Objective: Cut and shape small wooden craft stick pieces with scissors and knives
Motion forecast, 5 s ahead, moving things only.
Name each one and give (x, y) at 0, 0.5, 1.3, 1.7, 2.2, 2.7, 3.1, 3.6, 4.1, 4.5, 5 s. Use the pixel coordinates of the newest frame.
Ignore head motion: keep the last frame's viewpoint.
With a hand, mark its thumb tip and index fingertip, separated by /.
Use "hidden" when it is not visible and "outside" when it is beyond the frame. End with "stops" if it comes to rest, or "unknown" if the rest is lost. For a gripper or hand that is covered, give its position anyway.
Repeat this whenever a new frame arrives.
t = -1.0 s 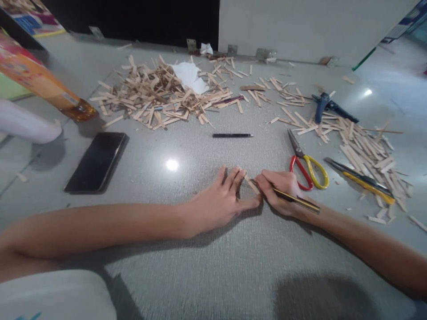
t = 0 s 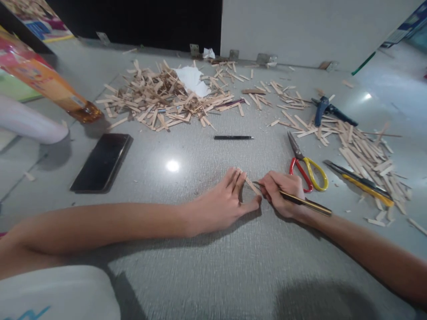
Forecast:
slim yellow and black craft knife: (294, 198) (286, 191) stops
right hand: (262, 176)/(266, 194) (254, 174)/(263, 192) stops

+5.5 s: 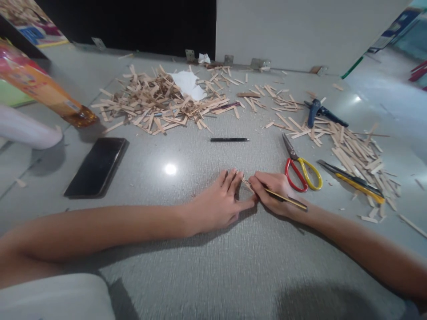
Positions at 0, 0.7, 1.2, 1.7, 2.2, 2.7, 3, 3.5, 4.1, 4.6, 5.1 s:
slim yellow and black craft knife: (278, 196) (280, 197) (281, 198) (285, 196) (292, 192) (282, 188) (280, 188) (281, 186) (278, 188) stops
left hand: (238, 210)/(252, 199) (240, 210)/(255, 195) (238, 209)/(256, 195) (240, 211)/(257, 198) (241, 208)/(257, 191) stops
right hand: (249, 178)/(260, 193) (252, 181)/(265, 197) (253, 182)/(266, 199) (255, 181)/(263, 197) (263, 173)/(266, 194) (253, 174)/(262, 191) (251, 173)/(261, 190) (249, 173)/(260, 190) (250, 171)/(260, 189) (250, 174)/(262, 192) (252, 177)/(262, 193)

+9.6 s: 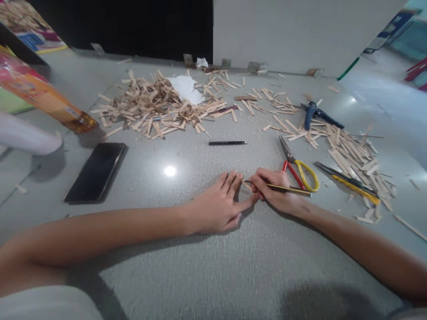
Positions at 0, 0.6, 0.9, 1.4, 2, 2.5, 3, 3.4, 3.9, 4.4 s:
right hand: (248, 176)/(257, 192) (248, 177)/(259, 192) (248, 178)/(258, 193) (248, 181)/(260, 193) (251, 185)/(261, 197) (253, 184)/(262, 197) (254, 177)/(263, 195) (250, 178)/(257, 193) stops

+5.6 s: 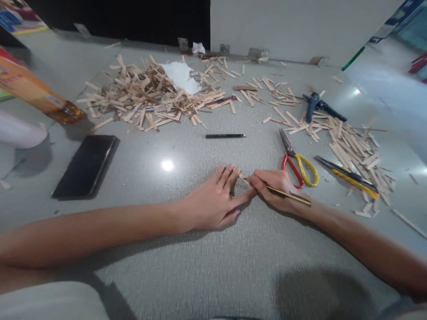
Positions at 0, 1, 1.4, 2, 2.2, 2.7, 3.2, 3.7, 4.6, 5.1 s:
slim yellow and black craft knife: (278, 191) (279, 194) (280, 195) (281, 191) (283, 189) (291, 184) (287, 183) (284, 185) (283, 185) (282, 187)
left hand: (238, 211)/(255, 190) (238, 211)/(255, 190) (237, 212)/(253, 190) (237, 212)/(254, 191) (237, 208)/(249, 184) (238, 200)/(245, 201) (240, 203)/(253, 185) (240, 205)/(254, 184) stops
right hand: (250, 179)/(259, 192) (251, 181)/(259, 195) (252, 183)/(256, 196) (250, 176)/(259, 192) (249, 174)/(255, 183) (257, 162)/(266, 177) (254, 165)/(262, 184) (251, 168)/(265, 185) (251, 169)/(262, 185) (251, 172)/(264, 187)

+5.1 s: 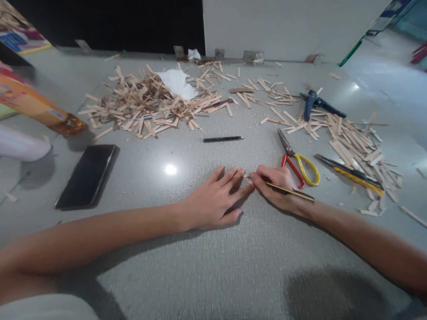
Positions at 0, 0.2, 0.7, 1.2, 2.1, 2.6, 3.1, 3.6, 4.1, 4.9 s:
slim yellow and black craft knife: (281, 188) (281, 189) (280, 196) (286, 195) (296, 189) (258, 168) (265, 164) (252, 165) hidden hidden
small wooden craft stick piece: (248, 179) (248, 178) (248, 180) (249, 180) (247, 178) (230, 176) (235, 169) (230, 180) (232, 173) (232, 176)
left hand: (241, 211)/(254, 184) (242, 212)/(256, 184) (240, 210)/(254, 186) (239, 209)/(255, 186) (239, 209)/(251, 183) (241, 192)/(225, 183) (229, 179)/(224, 182) (216, 176)/(217, 183) (220, 174)/(213, 182) (219, 177)/(212, 185)
right hand: (249, 174)/(264, 189) (250, 175)/(265, 189) (252, 180)/(264, 194) (255, 180)/(267, 195) (265, 167)/(265, 184) (267, 164)/(250, 145) (267, 162)/(260, 137) (257, 169)/(244, 161) (250, 179)/(240, 174) (252, 177)/(244, 173)

